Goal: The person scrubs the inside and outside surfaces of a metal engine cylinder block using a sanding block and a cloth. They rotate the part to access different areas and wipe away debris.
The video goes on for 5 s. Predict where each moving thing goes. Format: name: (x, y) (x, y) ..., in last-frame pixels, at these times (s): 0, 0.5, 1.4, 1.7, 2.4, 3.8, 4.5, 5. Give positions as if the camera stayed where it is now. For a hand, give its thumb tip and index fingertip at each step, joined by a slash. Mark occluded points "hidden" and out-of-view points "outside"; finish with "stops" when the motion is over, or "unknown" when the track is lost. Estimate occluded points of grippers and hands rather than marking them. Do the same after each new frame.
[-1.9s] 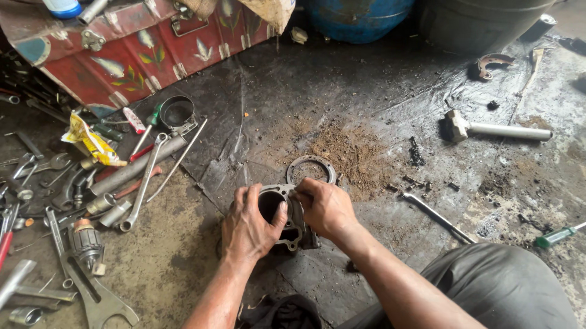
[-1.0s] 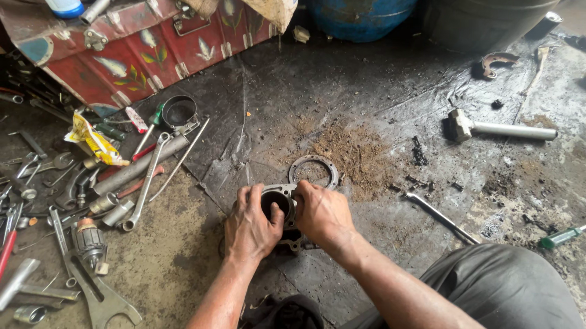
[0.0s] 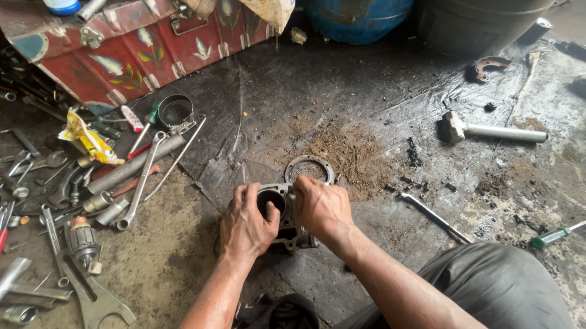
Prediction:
metal engine cylinder block: (278, 218) (280, 218) (278, 217) (279, 217) (283, 217) (279, 226) (315, 237) (291, 229)
dark cloth rag: (280, 313) (280, 313) (262, 316) (319, 258) (324, 182) (296, 199) (339, 172) (353, 160)
flat pale metal scraper blade: hidden (310, 198) (349, 246) stops
left hand: (270, 204)/(257, 187) (269, 203)/(256, 187) (294, 216)/(255, 182) (288, 213)/(256, 184) (265, 202)/(258, 185) (294, 230)/(265, 190) (288, 236)/(287, 185) (294, 239)/(273, 184)
right hand: (298, 190)/(303, 195) (313, 198)/(307, 185) (303, 313)/(310, 307) (348, 262)/(323, 251) (320, 180)/(315, 175) (306, 190)/(300, 197) (342, 166)/(331, 178) (358, 141)/(339, 150)

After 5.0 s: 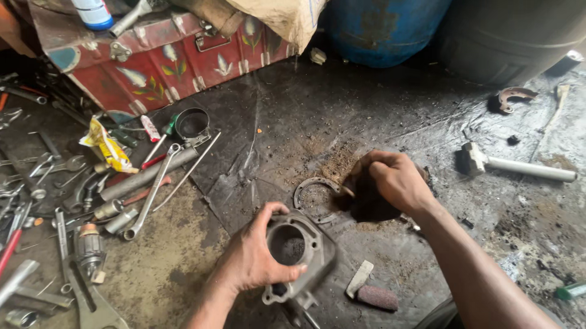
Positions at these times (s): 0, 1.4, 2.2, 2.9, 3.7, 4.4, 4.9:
metal engine cylinder block: (298, 259) (290, 261) (279, 254) (283, 256) (283, 257) (279, 252) (280, 250)
dark cloth rag: (368, 194) (227, 260) (274, 235) (272, 235) stops
reddish-brown sanding block: (377, 298) (374, 271) (308, 228) (295, 211) (293, 210) (315, 231) (318, 227)
left hand: (301, 272)/(283, 210) (246, 224)/(227, 230) (293, 264)/(260, 227) (294, 266)/(260, 236) (294, 266)/(258, 235) (292, 261)/(255, 228) (292, 261)/(257, 224)
right hand: (373, 174)/(353, 180) (362, 269)/(370, 270) (298, 232)/(308, 228) (285, 219)/(296, 218) (280, 216)/(297, 215) (296, 238)/(319, 219) (296, 233)/(329, 214)

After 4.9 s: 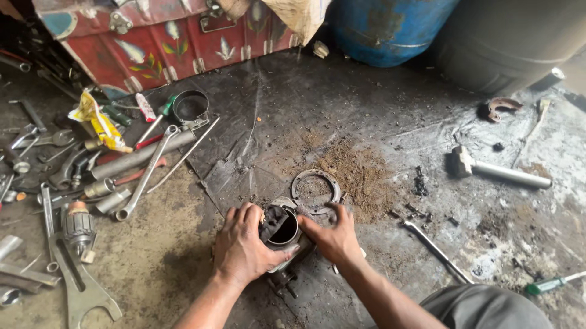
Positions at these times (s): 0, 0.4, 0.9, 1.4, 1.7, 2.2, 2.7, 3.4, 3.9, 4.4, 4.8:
reddish-brown sanding block: (320, 218) (324, 233) (323, 213) hidden hidden hidden (334, 222) (307, 208) (317, 218) (326, 229) (335, 239)
left hand: (294, 249)/(260, 212) (294, 245)/(261, 222) (287, 230)/(265, 219) (285, 233)/(262, 223) (283, 231)/(259, 220) (286, 232)/(263, 221) (284, 228)/(262, 220) (280, 232)/(262, 221) (279, 231)/(263, 223) (277, 227)/(259, 218) (273, 221)/(258, 220)
right hand: (298, 222)/(328, 206) (301, 230)/(333, 220) (300, 209)/(342, 204) (298, 220)/(340, 187) (286, 207)/(335, 173) (293, 210)/(332, 190) (330, 215)/(330, 219) (295, 210)/(305, 212) (302, 216)/(310, 215) (305, 221)/(314, 220) (319, 240)/(320, 243)

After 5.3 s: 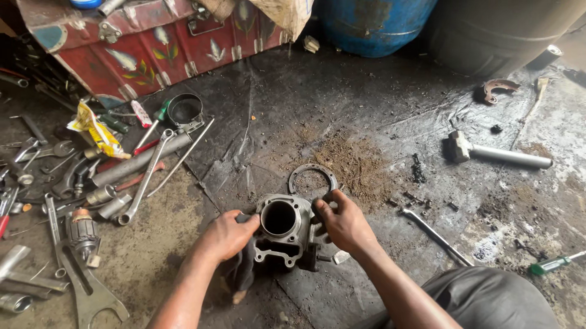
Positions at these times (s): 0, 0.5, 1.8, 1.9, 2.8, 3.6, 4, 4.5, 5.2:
dark cloth rag: (242, 260) (259, 211) (263, 210) (262, 210) (259, 211) (261, 211) (259, 210) stops
reddish-brown sanding block: (324, 205) (320, 221) (315, 213) (304, 187) (305, 196) (311, 204) (310, 212) stops
left hand: (257, 215)/(237, 212) (270, 208)/(259, 193) (268, 209)/(257, 197) (269, 206)/(258, 193) (266, 209)/(257, 196) (268, 209)/(258, 197) (266, 208)/(257, 196) (265, 205)/(255, 193) (264, 204)/(254, 192)
right hand: (322, 199)/(324, 204) (310, 220)/(313, 215) (300, 214)/(311, 214) (293, 193)/(302, 192) (293, 203)/(303, 200) (297, 202)/(305, 199) (296, 210)/(305, 207) (299, 211)/(309, 212) (298, 217)/(303, 213)

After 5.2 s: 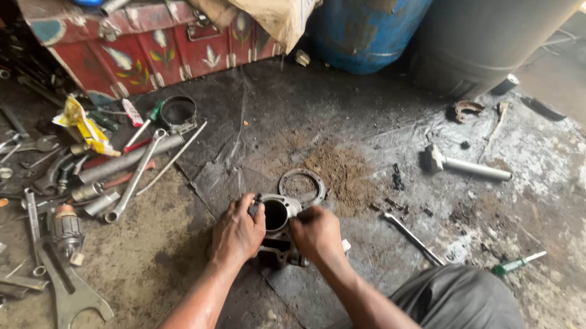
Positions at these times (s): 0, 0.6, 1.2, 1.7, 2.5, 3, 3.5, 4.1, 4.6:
reddish-brown sanding block: (306, 217) (308, 223) (299, 212) (293, 214) (298, 210) (299, 213) (302, 210) (297, 217) (303, 205)
right hand: (293, 220)/(297, 217) (304, 231)/(303, 228) (307, 218)/(295, 223) (303, 222)/(286, 224) (302, 214)/(296, 216) (309, 226)/(295, 221) (315, 211)/(299, 212) (305, 227)/(296, 233) (300, 217)/(299, 219)

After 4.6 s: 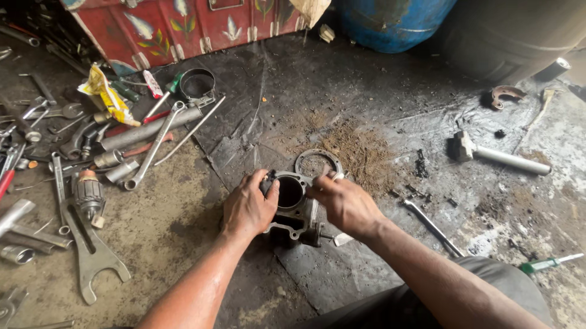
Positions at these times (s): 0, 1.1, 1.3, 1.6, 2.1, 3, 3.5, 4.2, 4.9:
dark cloth rag: (267, 185) (263, 181) (259, 188) (256, 233) (258, 211) (261, 225) (263, 233) (262, 234) (260, 237)
reddish-brown sanding block: (320, 181) (351, 174) (348, 176) (328, 185) (353, 202) (307, 218) (310, 216) hidden hidden
left hand: (274, 184)/(264, 173) (274, 196)/(254, 176) (273, 195)/(254, 184) (278, 193)/(244, 191) (293, 217)/(267, 161) (303, 214)/(271, 162) (299, 213)/(269, 161) (299, 212)/(271, 161) (298, 213)/(274, 165)
right hand: (317, 193)/(316, 196) (345, 171)/(343, 169) (353, 163)/(348, 161) (327, 178)/(323, 176) (341, 204)/(344, 205) (309, 224)/(308, 220) (311, 223)/(307, 224) (330, 212)/(331, 200) (325, 198)/(323, 206)

